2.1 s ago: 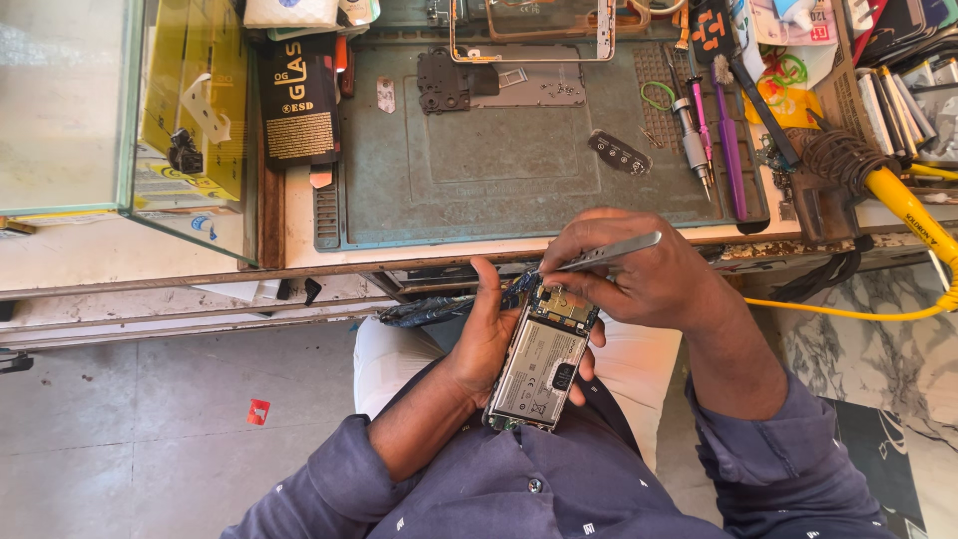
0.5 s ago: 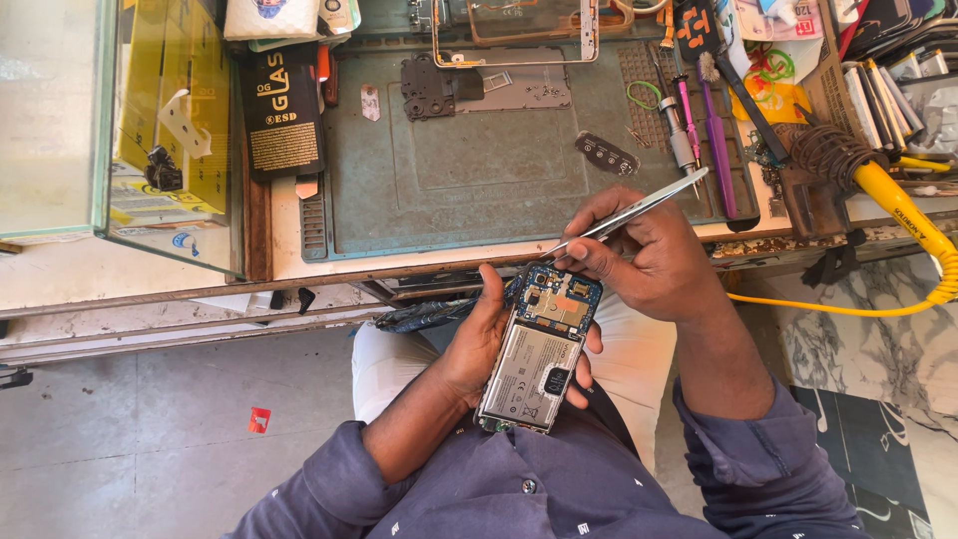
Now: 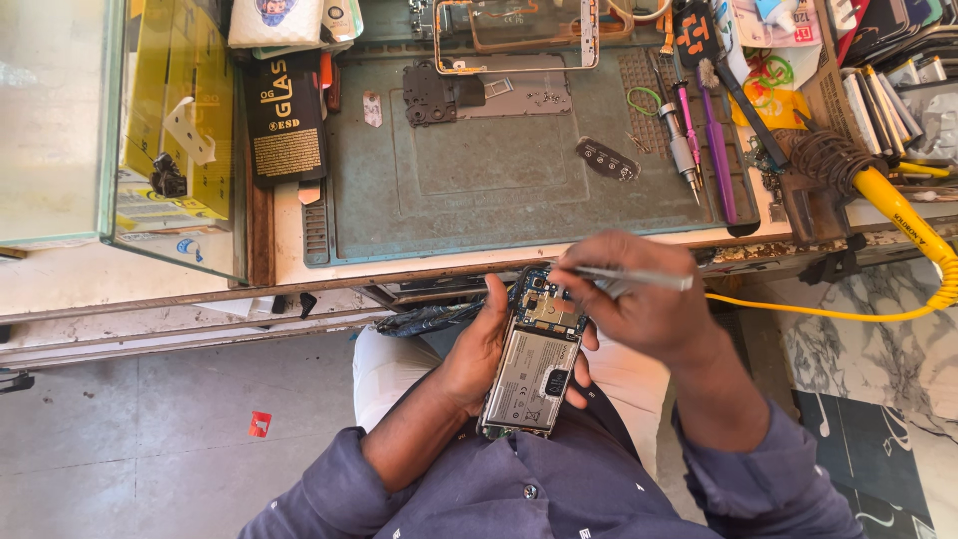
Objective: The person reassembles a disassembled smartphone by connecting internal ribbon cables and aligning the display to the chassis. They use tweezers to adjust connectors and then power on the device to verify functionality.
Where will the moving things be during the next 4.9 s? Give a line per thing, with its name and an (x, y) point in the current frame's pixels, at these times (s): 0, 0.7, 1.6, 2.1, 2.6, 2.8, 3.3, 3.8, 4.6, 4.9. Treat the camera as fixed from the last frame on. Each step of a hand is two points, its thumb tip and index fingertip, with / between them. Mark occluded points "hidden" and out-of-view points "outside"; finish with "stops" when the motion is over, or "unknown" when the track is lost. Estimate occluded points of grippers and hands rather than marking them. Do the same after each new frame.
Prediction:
silver metal tweezers: (626, 277) (665, 233) (692, 287) (686, 274) (665, 263) (666, 264) (674, 269) (666, 280) (663, 271) (654, 262)
left hand: (485, 278)/(583, 319) (502, 282)/(590, 331) (487, 275)/(584, 268) (493, 278)/(586, 270) (494, 280)/(592, 276) (500, 281)/(593, 276) (505, 290)/(588, 287) (493, 279)/(569, 292) (500, 270)/(583, 283) (499, 279)/(592, 285)
right hand: (560, 283)/(572, 265) (622, 246)/(619, 234) (635, 288)/(637, 276) (635, 288)/(635, 274) (641, 279)/(631, 266) (645, 282)/(635, 268) (647, 292)/(641, 276) (628, 301)/(628, 285) (630, 295)/(627, 277) (629, 287)/(622, 269)

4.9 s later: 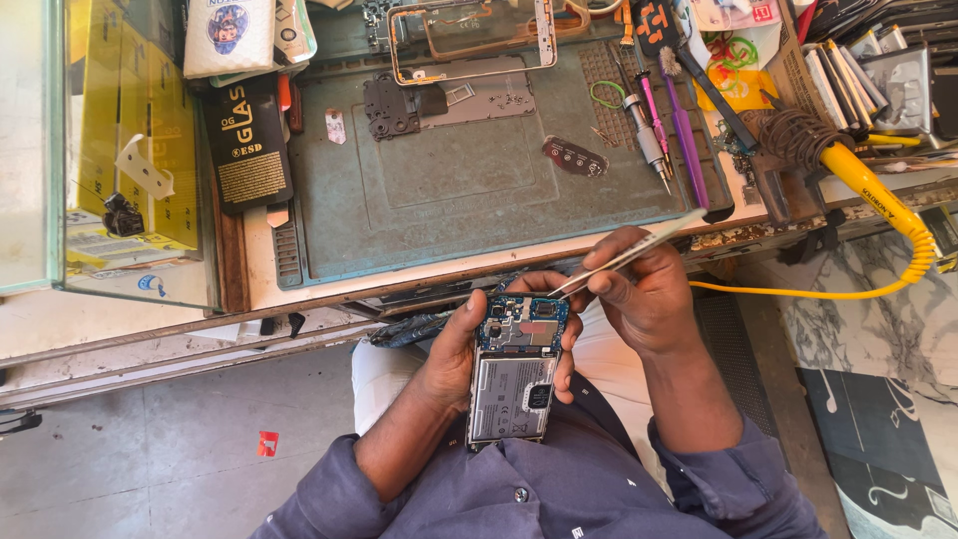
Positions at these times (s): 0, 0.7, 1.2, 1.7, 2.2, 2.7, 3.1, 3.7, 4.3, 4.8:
silver metal tweezers: (626, 256) (617, 247) (622, 250) (621, 246) (644, 262) (634, 279) (640, 282) (598, 227) (573, 219) (619, 270)
left hand: (468, 288)/(566, 285) (464, 294)/(561, 286) (473, 305)/(576, 304) (471, 322)/(582, 331) (470, 312)/(582, 323) (467, 310)/(578, 324) (470, 312)/(577, 325) (479, 317)/(586, 321) (487, 312)/(592, 319) (473, 305)/(573, 309)
right hand: (603, 284)/(596, 265) (596, 275)/(586, 266) (598, 283)/(590, 271) (603, 281)/(592, 269) (590, 287)/(593, 268) (576, 299)/(576, 279) (575, 299)/(580, 279) (562, 272)/(560, 251) (556, 264)/(550, 249) (597, 275)/(576, 271)

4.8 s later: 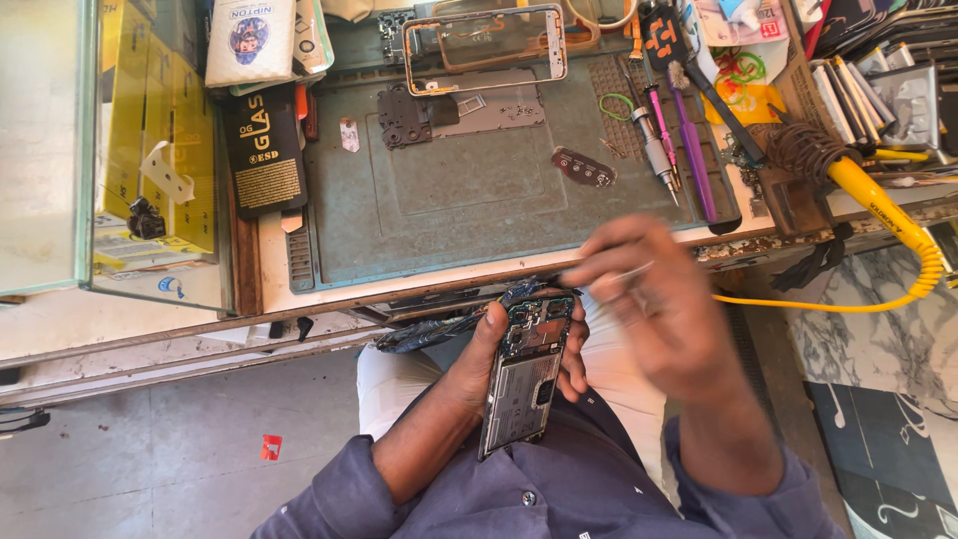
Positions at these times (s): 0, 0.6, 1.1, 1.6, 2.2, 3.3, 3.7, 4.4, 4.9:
opened smartphone: (525, 374) (518, 381) (547, 338) (552, 334) (545, 348) (544, 394) (548, 401) (560, 404) (561, 403)
silver metal tweezers: (626, 279) (589, 319) (614, 349) (627, 353) (649, 304) (606, 138) (612, 151) (603, 144) (621, 176)
thin dark oval metal pry tool: (582, 168) (582, 168) (582, 168) (582, 168) (582, 168) (586, 178) (590, 200) stops
left hand: (481, 311)/(580, 317) (466, 355)/(563, 368) (592, 396)/(539, 295) (574, 374)/(538, 298) (546, 400)/(556, 314) (518, 444)/(568, 349) (512, 451)/(568, 352) (536, 455)/(586, 358) (533, 452)/(586, 358)
right hand: (604, 283)/(583, 279) (560, 322)/(533, 299) (586, 337)/(590, 310) (590, 339)/(600, 314) (602, 295)/(615, 259) (597, 188)/(605, 171) (594, 221)/(604, 196) (585, 243)/(573, 205) (604, 223)/(579, 192)

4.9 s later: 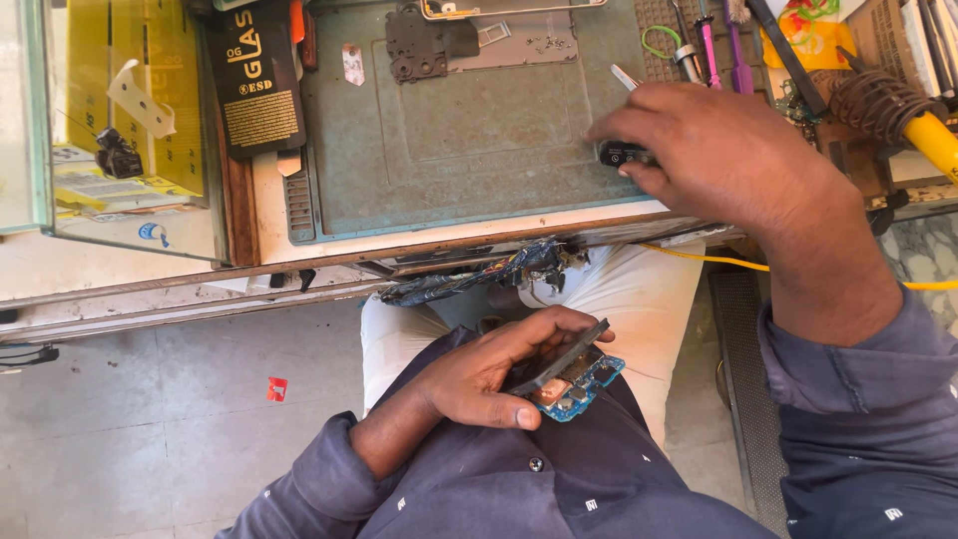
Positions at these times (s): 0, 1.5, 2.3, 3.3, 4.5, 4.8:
opened smartphone: (567, 374) (561, 364) (539, 355) (528, 344) (498, 296) (499, 295)
thin dark oval metal pry tool: (626, 154) (571, 370) hidden hidden (521, 196) (531, 202)
left hand: (533, 425)/(598, 327) (538, 415)/(601, 325) (517, 385)/(581, 307) (511, 387)/(573, 289) (460, 233)/(561, 220) (476, 231)/(551, 253)
right hand: (633, 178)/(609, 140) (602, 388)/(599, 370) (549, 389)/(541, 327) (531, 377)/(526, 305) (519, 261)/(532, 154) (528, 258)/(536, 163)

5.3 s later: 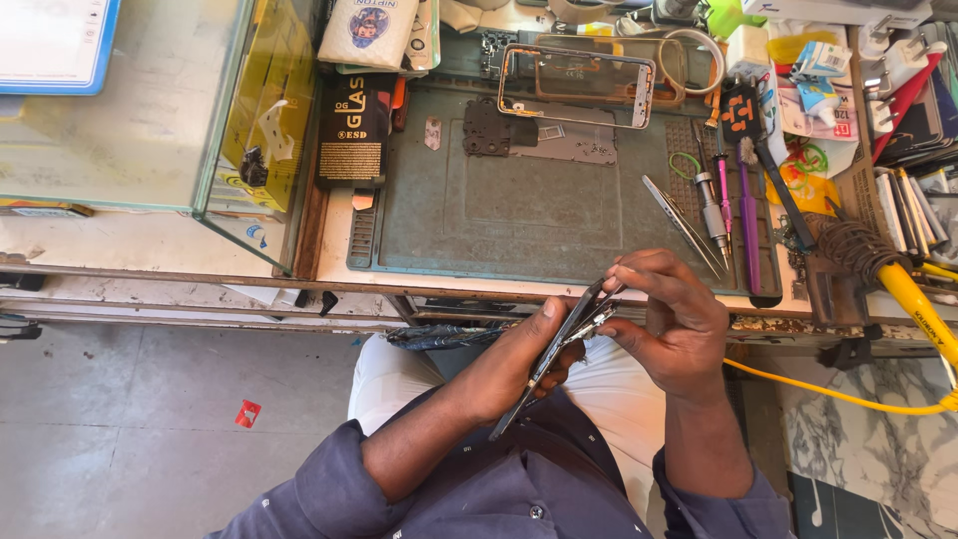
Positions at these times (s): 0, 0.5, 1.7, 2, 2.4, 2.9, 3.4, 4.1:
left hand: (544, 304)/(589, 335) (557, 303)/(603, 315) (552, 302)/(589, 374) (554, 299)/(589, 373) (551, 305)/(585, 378) (549, 303)/(591, 373) (552, 302)/(600, 368) (545, 299)/(614, 349)
right hand: (596, 337)/(618, 276) (616, 342)/(634, 287) (628, 303)/(632, 285) (629, 303)/(632, 286) (636, 303)/(639, 286) (633, 305)/(635, 288) (631, 301)/(632, 284) (618, 301)/(613, 273)

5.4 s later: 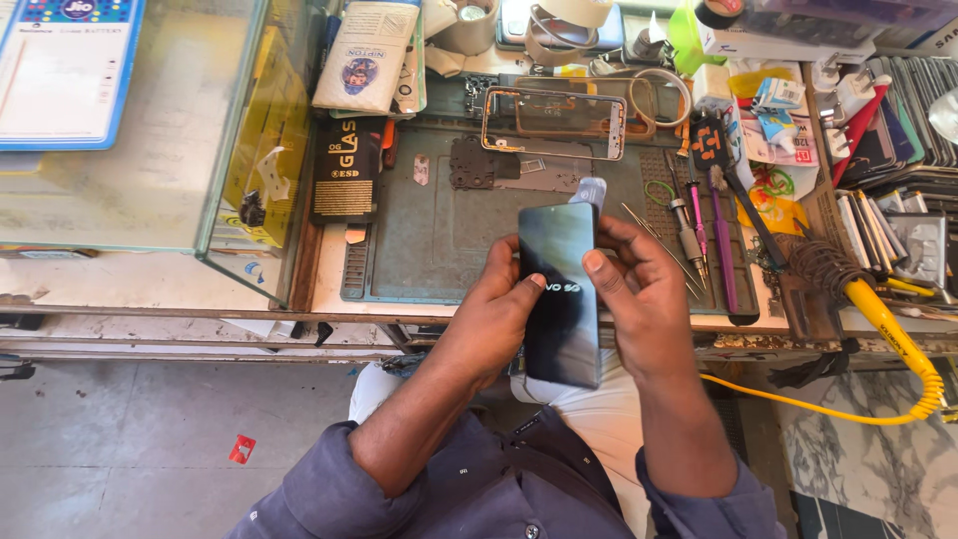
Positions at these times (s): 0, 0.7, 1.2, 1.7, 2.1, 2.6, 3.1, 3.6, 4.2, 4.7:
opened smartphone: (560, 293) (547, 263) (538, 266) (529, 257) (534, 256) (546, 258) (526, 312) (520, 359) (528, 373) (531, 373)
thin dark oval metal pry tool: (588, 195) (495, 191) (478, 200) (458, 208) (462, 205) (498, 172) (544, 207) (583, 282) (599, 310) (600, 319)
left hand: (542, 276)/(541, 240) (523, 302)/(498, 245) (491, 309)/(479, 272) (474, 311)/(474, 278) (452, 304)/(461, 279) (537, 295)/(490, 236) (552, 342)/(517, 237) (523, 373)/(551, 292) (525, 379)/(571, 376) (527, 381)/(571, 361)
right hand: (590, 258)/(590, 223) (531, 234)/(510, 212) (519, 236)/(496, 219) (504, 235)/(478, 220) (509, 234)/(485, 212) (539, 242)/(536, 200) (572, 278)/(556, 226) (604, 284)/(592, 261) (631, 294)/(620, 290) (634, 302)/(621, 295)

